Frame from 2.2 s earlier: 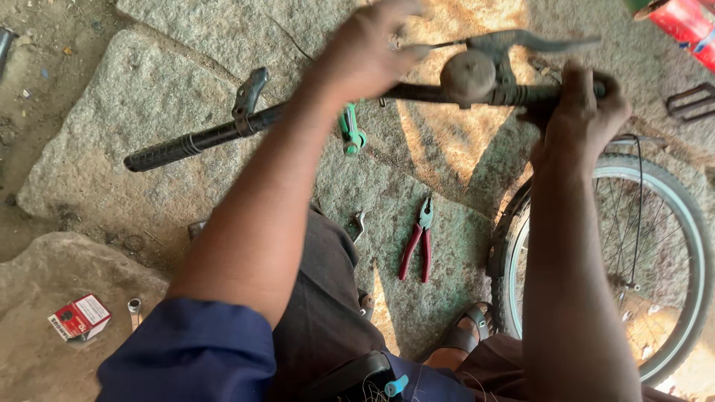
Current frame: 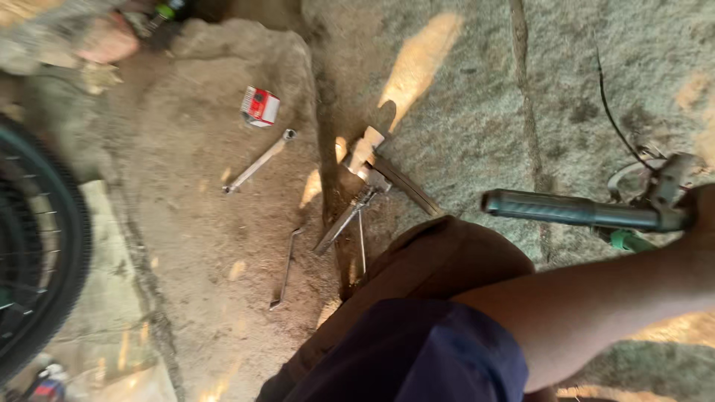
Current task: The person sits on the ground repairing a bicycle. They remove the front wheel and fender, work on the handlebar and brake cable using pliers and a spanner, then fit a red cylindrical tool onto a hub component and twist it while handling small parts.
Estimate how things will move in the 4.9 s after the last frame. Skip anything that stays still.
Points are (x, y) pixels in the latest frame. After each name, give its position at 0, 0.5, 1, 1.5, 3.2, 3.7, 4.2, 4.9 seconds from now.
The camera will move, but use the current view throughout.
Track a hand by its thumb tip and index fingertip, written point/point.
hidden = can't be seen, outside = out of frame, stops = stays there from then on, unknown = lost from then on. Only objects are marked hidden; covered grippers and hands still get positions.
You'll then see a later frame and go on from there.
bicycle handlebar with green stem and bell: (684, 218) (669, 175) (666, 169) (703, 182) hidden hidden (558, 159) (586, 168)
silver ring spanner: hidden hidden hidden hidden (468, 262) (460, 271) (483, 279) (535, 295)
left hand: outside outside outside (280, 148)/(271, 133) unknown
right hand: (522, 308)/(531, 326) (621, 276)/(644, 282) (667, 182)/(710, 168) (708, 194)/outside (430, 237)/(437, 240) (427, 256)/(419, 266) (390, 234)/(414, 225) (525, 278)/(502, 263)

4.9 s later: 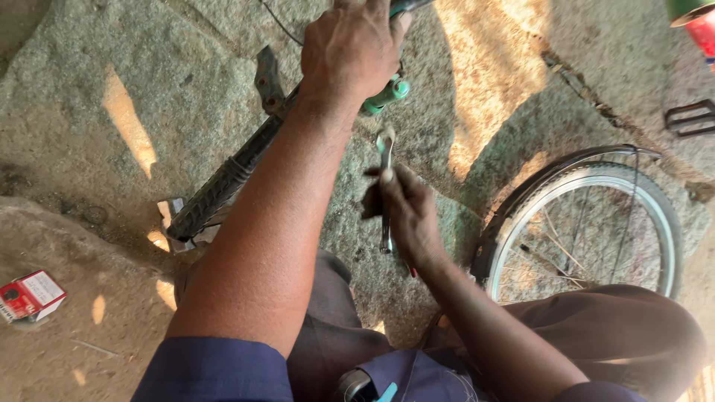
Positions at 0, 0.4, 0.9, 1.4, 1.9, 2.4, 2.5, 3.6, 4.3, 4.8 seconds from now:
bicycle handlebar with green stem and bell: (346, 61) (361, 63) (341, 67) (350, 62) (348, 60) (351, 59) (349, 62) (348, 67) (343, 66) (358, 66)
red-handled pliers: (412, 268) (412, 268) (412, 268) (412, 268) (412, 268) (412, 268) (412, 268) (412, 268) (416, 225) (434, 188)
silver ring spanner: (385, 190) (372, 168) (406, 144) (434, 191) (406, 242) (378, 175) (375, 177) (377, 247) (340, 279) hidden
left hand: (404, 14)/outside (414, 23)/(375, 25) (392, 42)/(362, 43) (389, 40)/(367, 32) (388, 35)/(364, 32) (393, 34)/(368, 35) (392, 38)/(366, 37) (390, 40)/(364, 41) (382, 51)/(352, 64) (394, 51)/(368, 59)
right hand: (387, 174)/(368, 180) (402, 125)/(375, 132) (409, 133)/(381, 144) (451, 167)/(434, 184) (378, 212)/(369, 205) (400, 116)/(373, 131) (396, 120)/(369, 133) (359, 231)/(356, 224) (396, 243)/(414, 197) (418, 176)/(412, 173)

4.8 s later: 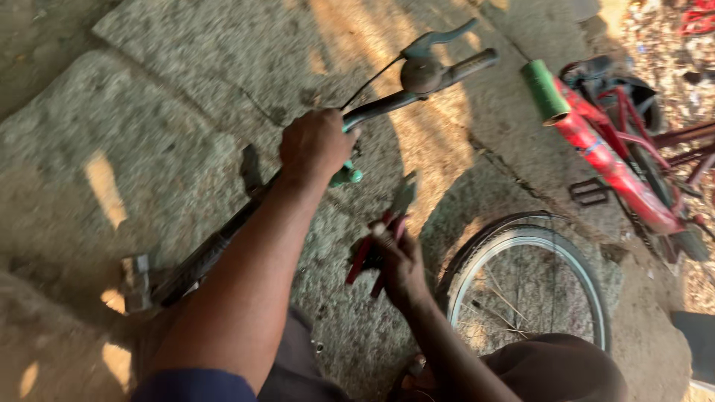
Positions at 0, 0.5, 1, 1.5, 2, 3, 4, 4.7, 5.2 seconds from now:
bicycle handlebar with green stem and bell: (324, 143) (328, 140) (330, 139) (334, 138) (334, 138) (329, 139) (329, 138) (325, 135) (299, 129)
red-handled pliers: (385, 232) (344, 235) (342, 246) (328, 238) (308, 254) (328, 238) (297, 265) (252, 245) (198, 146)
left hand: (353, 133)/(332, 138) (359, 134)/(338, 137) (358, 131)/(340, 132) (364, 129)/(344, 129) (373, 135)/(346, 128) (384, 127)/(337, 134) (377, 130)/(337, 130) (366, 123)/(324, 129) (343, 112)/(308, 123)
right hand: (376, 233)/(372, 232) (368, 221)/(361, 229) (371, 223)/(361, 238) (373, 218)/(365, 242) (370, 228)/(368, 247) (379, 233)/(380, 237) (359, 254)/(352, 231) (344, 212)/(285, 228) (313, 220)/(297, 240)

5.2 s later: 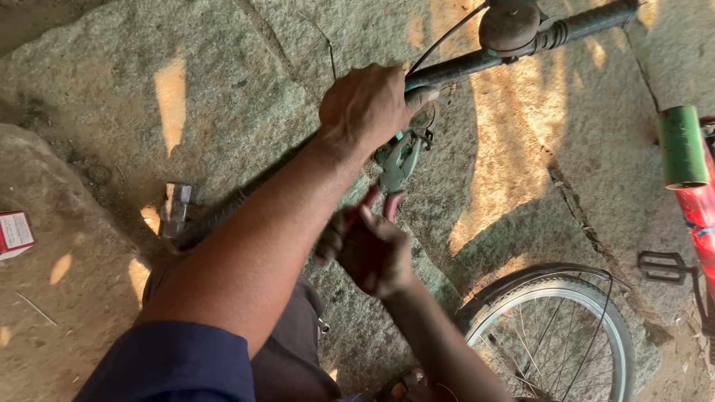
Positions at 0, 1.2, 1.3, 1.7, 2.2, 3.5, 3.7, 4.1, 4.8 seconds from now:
bicycle handlebar with green stem and bell: (380, 103) (414, 134) (409, 132) (397, 140) (389, 137) (404, 153) (396, 147) (404, 148) (397, 130)
red-handled pliers: (382, 195) (419, 256) (402, 239) (436, 251) (417, 236) (374, 264) (373, 304) (369, 319) (369, 319)
left hand: (434, 99)/(390, 100) (470, 148)/(436, 136) (469, 144)/(433, 135) (456, 155)/(413, 141) (449, 156)/(409, 137) (447, 177)/(401, 156) (446, 168)/(396, 152) (456, 168)/(404, 147) (460, 145)/(424, 112)
right hand: (367, 210)/(343, 225) (437, 258)/(402, 262) (413, 237)/(377, 231) (459, 258)/(419, 288) (422, 237)/(393, 239) (360, 271)/(364, 275) (362, 280)/(369, 283) (411, 208)/(423, 202) (414, 188)/(415, 179)

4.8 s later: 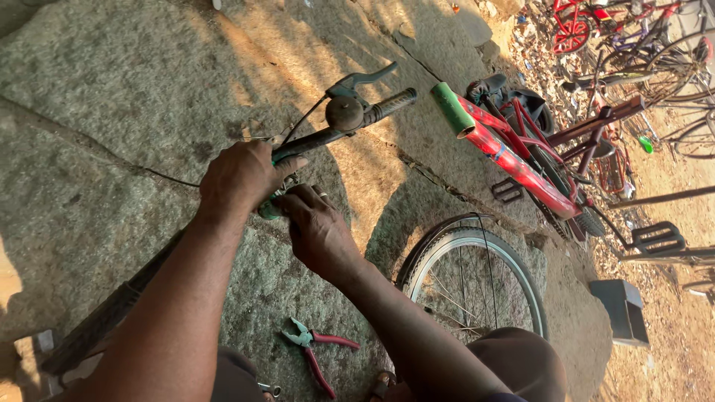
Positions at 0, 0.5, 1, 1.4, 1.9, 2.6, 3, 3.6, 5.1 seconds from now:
bicycle handlebar with green stem and bell: (251, 173) (256, 172) (256, 169) (262, 169) (271, 164) (277, 163) (278, 162) (280, 162) hidden
left hand: (306, 163)/(269, 150) (305, 163)/(269, 166) (307, 158)/(268, 162) (310, 157)/(280, 159) (314, 157)/(285, 159) (319, 158)/(289, 154) (325, 157)/(288, 156) (323, 157)/(292, 153) (314, 166)/(284, 161)
right hand: (283, 211)/(280, 204) (283, 217)/(301, 213) (286, 208)/(284, 198) (294, 208)/(295, 200) (287, 207)/(297, 201) (290, 206)/(289, 197) (291, 203)/(311, 196) (295, 206)/(298, 198) (298, 219)/(293, 208)

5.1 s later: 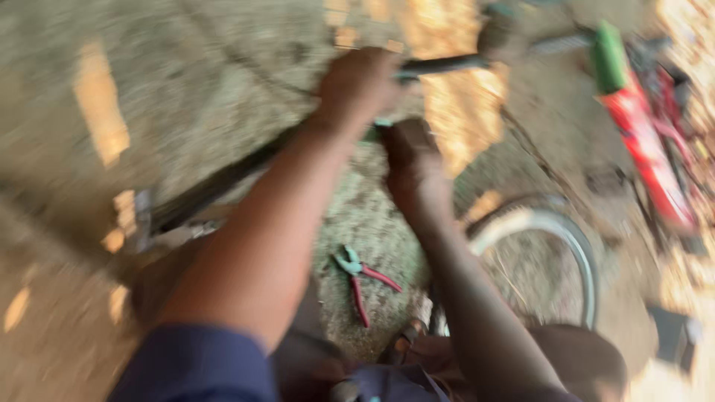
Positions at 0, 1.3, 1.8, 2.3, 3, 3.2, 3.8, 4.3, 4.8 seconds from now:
bicycle handlebar with green stem and bell: hidden hidden hidden hidden hidden hidden (357, 137) (383, 117) (368, 110)
red-handled pliers: (360, 279) (360, 279) (363, 258) (391, 178) (367, 249) (359, 274) stops
right hand: (389, 148)/(388, 134) (357, 227)/(372, 212) (347, 238)/(359, 224) (384, 179)/(383, 191) (355, 257)/(373, 266) (364, 250)/(383, 228) (382, 261)/(392, 264) (373, 235)/(382, 249) (364, 233)/(377, 252)

